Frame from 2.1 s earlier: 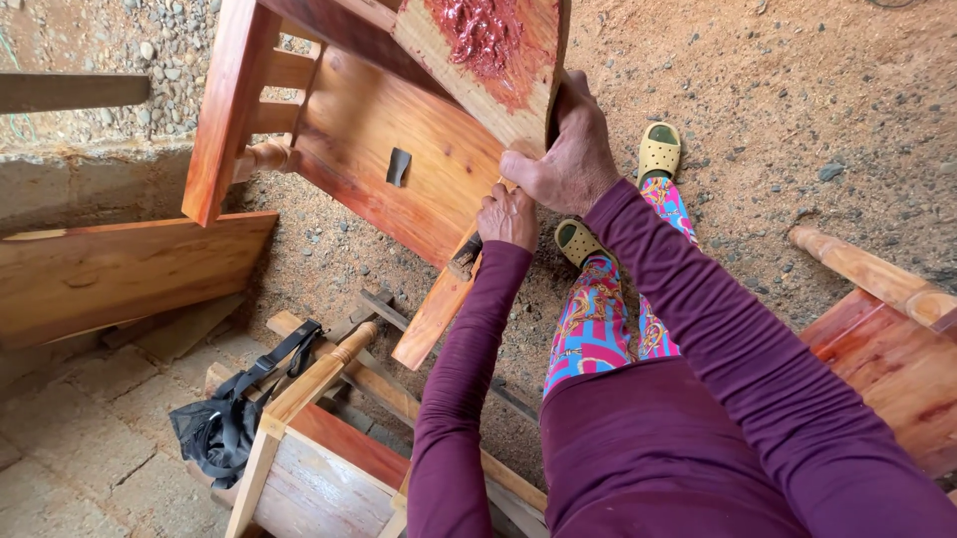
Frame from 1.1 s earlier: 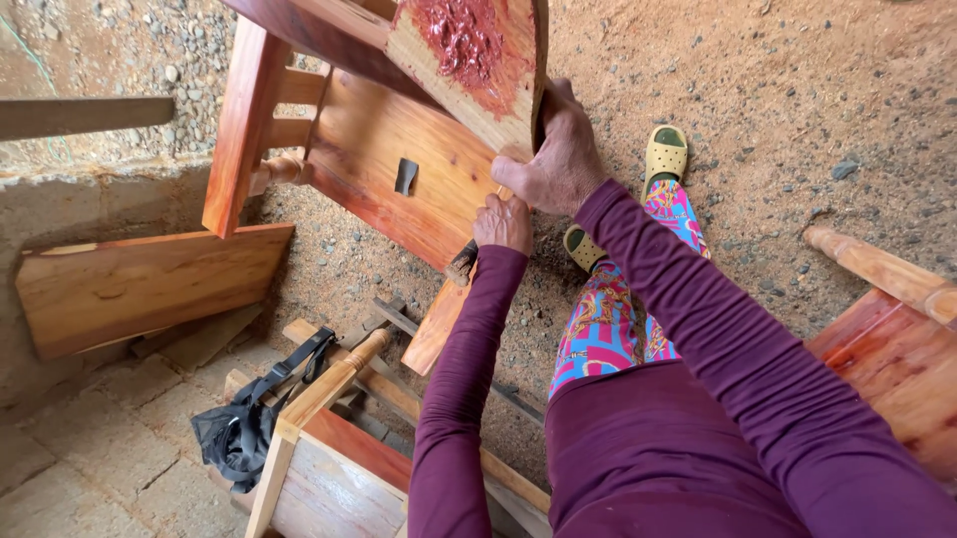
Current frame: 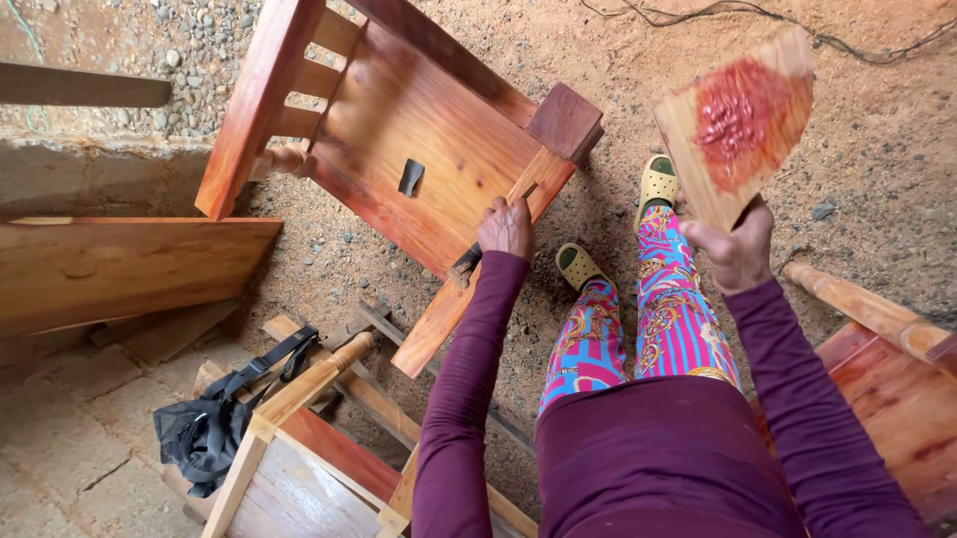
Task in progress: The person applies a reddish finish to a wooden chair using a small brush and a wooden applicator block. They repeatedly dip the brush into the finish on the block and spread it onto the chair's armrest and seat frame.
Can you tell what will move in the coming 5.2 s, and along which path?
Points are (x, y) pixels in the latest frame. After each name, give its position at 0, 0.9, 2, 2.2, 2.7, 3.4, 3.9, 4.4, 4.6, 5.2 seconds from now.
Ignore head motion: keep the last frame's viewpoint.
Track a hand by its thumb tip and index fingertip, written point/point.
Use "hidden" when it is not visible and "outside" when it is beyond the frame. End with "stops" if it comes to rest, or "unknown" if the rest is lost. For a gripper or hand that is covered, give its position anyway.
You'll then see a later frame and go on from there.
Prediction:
wooden block with reddish finish: (736, 127) (719, 204) (679, 212) (678, 209) (673, 216) (673, 222) (641, 245) (636, 253) (636, 252) (629, 257)
thin black-handled applicator tool: (486, 239) (490, 237) (501, 229) (500, 236) (499, 245) (448, 274) (472, 301) (478, 305) (481, 302) (436, 366)
left hand: (519, 215)/(517, 212) (524, 216)/(522, 216) (538, 205)/(535, 205) (540, 211)/(535, 212) (536, 217)/(534, 217) (467, 253)/(475, 240) (497, 283)/(496, 280) (510, 282)/(507, 283) (509, 280)/(508, 281) (456, 351)/(457, 337)
right hand: (692, 226)/(692, 190) (695, 278)/(702, 241) (671, 287)/(676, 253) (671, 285)/(675, 250) (671, 289)/(671, 251) (670, 296)/(670, 263) (655, 315)/(649, 279) (652, 324)/(646, 282) (655, 325)/(649, 280) (649, 325)/(642, 287)

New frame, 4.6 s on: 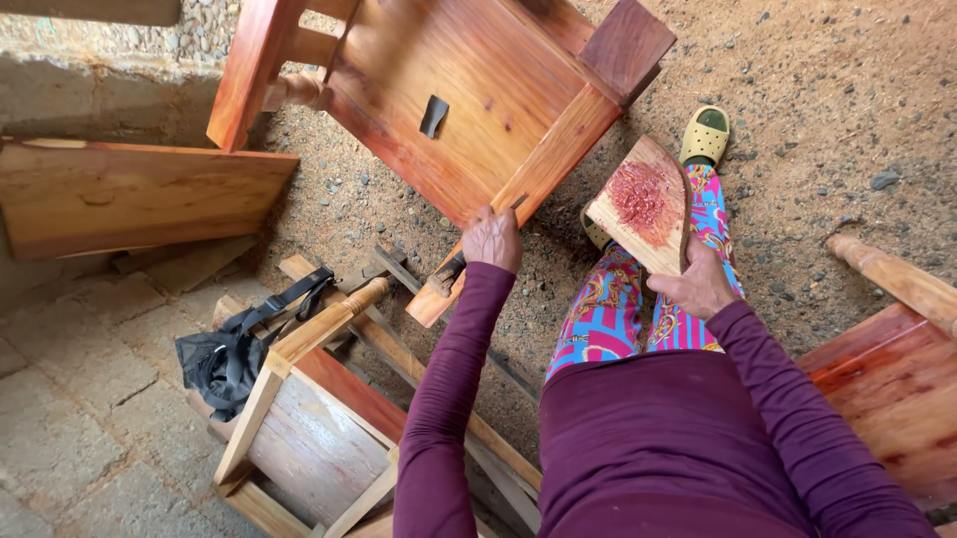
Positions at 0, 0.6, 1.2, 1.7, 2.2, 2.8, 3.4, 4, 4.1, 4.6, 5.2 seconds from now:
wooden block with reddish finish: (641, 203) (633, 208) (614, 220) (616, 222) (620, 223) (619, 220) (626, 223) (612, 227) stops
thin black-handled applicator tool: (474, 248) (425, 311) (441, 306) (437, 316) (439, 311) (444, 314) (413, 346) (427, 342) stops
left hand: (505, 227)/(503, 227) (446, 297)/(448, 283) (463, 291)/(464, 277) (463, 298)/(462, 289) (464, 290)/(464, 284) (470, 297)/(469, 288) (437, 332)/(436, 321) (452, 328)/(450, 315) (452, 329)/(449, 315) (452, 331)/(450, 320) (451, 326)/(448, 312)
right hand: (653, 282)/(652, 235) (646, 282)/(644, 242) (634, 292)/(631, 250) (637, 295)/(632, 250) (640, 293)/(636, 248) (639, 292)/(636, 246) (646, 294)/(642, 248) (636, 298)/(630, 255) stops

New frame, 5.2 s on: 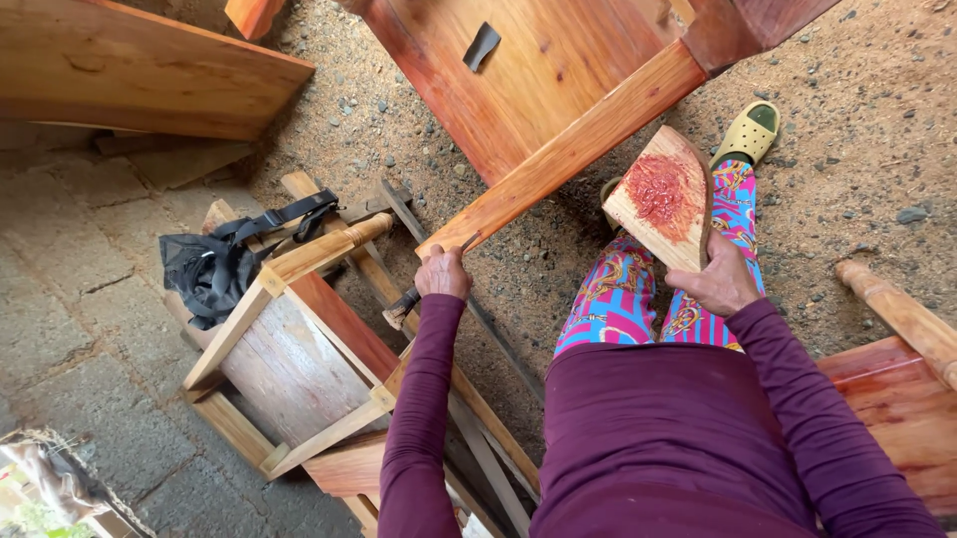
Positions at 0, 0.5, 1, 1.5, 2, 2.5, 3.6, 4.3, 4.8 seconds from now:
wooden block with reddish finish: (661, 196) (663, 197) (664, 199) (667, 204) (683, 206) (793, 125) (739, 48) (693, 56) (704, 58)
thin black-handled applicator tool: (429, 279) (420, 274) (417, 272) (409, 274) (476, 233) (520, 220) (570, 222) (632, 248) (631, 210)
left hand: (459, 271)/(458, 255) (451, 265)/(446, 251) (445, 260)/(448, 247) (436, 258)/(439, 248) (480, 235)/(484, 220) (522, 221)/(524, 208) (568, 232)/(563, 204) (640, 255)/(625, 227) (623, 202)/(647, 201)
right hand: (669, 275)/(672, 229) (671, 276)/(675, 230) (672, 277)/(675, 229) (672, 278)/(676, 231) (679, 280)/(683, 242) (760, 218)/(772, 173) (776, 176)/(776, 126) (782, 113)/outside (824, 50)/outside

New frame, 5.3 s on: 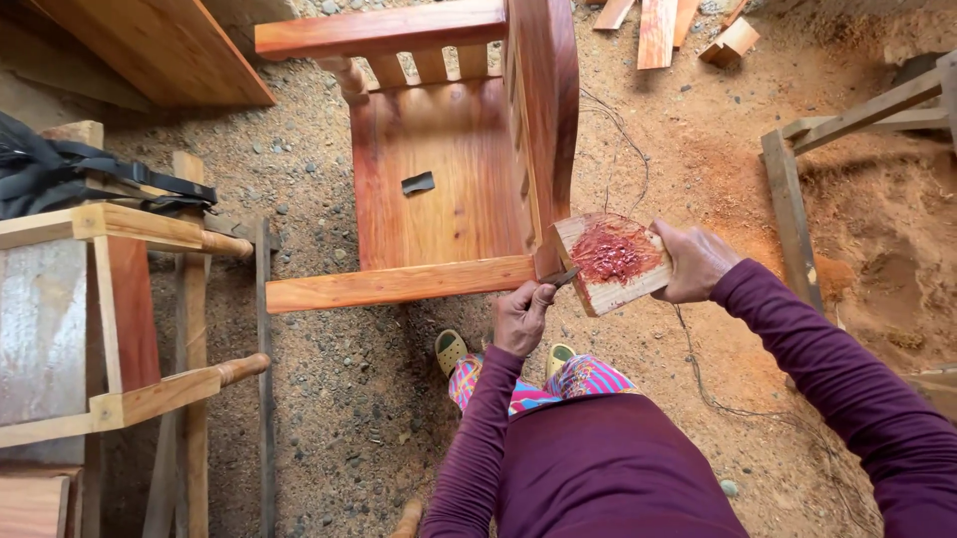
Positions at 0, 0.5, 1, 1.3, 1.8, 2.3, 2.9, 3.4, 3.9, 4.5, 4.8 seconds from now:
wooden block with reddish finish: (613, 260) (613, 262) (609, 255) (605, 250) (608, 252) (610, 250) (610, 245) (610, 244) (608, 243) (603, 234) (599, 229)
thin black-handled applicator tool: (538, 288) (537, 300) (536, 299) (509, 294) (525, 290) (525, 296) (522, 285) (529, 284) (528, 292) (438, 264) (488, 208)
left hand: (550, 288)/(548, 304) (548, 293)/(539, 310) (545, 294)/(537, 311) (513, 292)/(515, 285) (535, 290)/(539, 267) (534, 294)/(537, 273) (536, 282)/(540, 257) (532, 293)/(542, 266) (536, 293)/(539, 270) (509, 257)/(507, 245) (544, 210)/(532, 228)
right hand: (649, 284)/(651, 239) (650, 278)/(655, 232) (652, 273)/(647, 224) (647, 272)/(644, 218) (648, 267)/(649, 224) (655, 261)/(652, 220) (653, 259)/(655, 219) (653, 258)/(656, 220) (650, 258)/(653, 219) (653, 253)/(655, 210) (668, 250)/(666, 224)

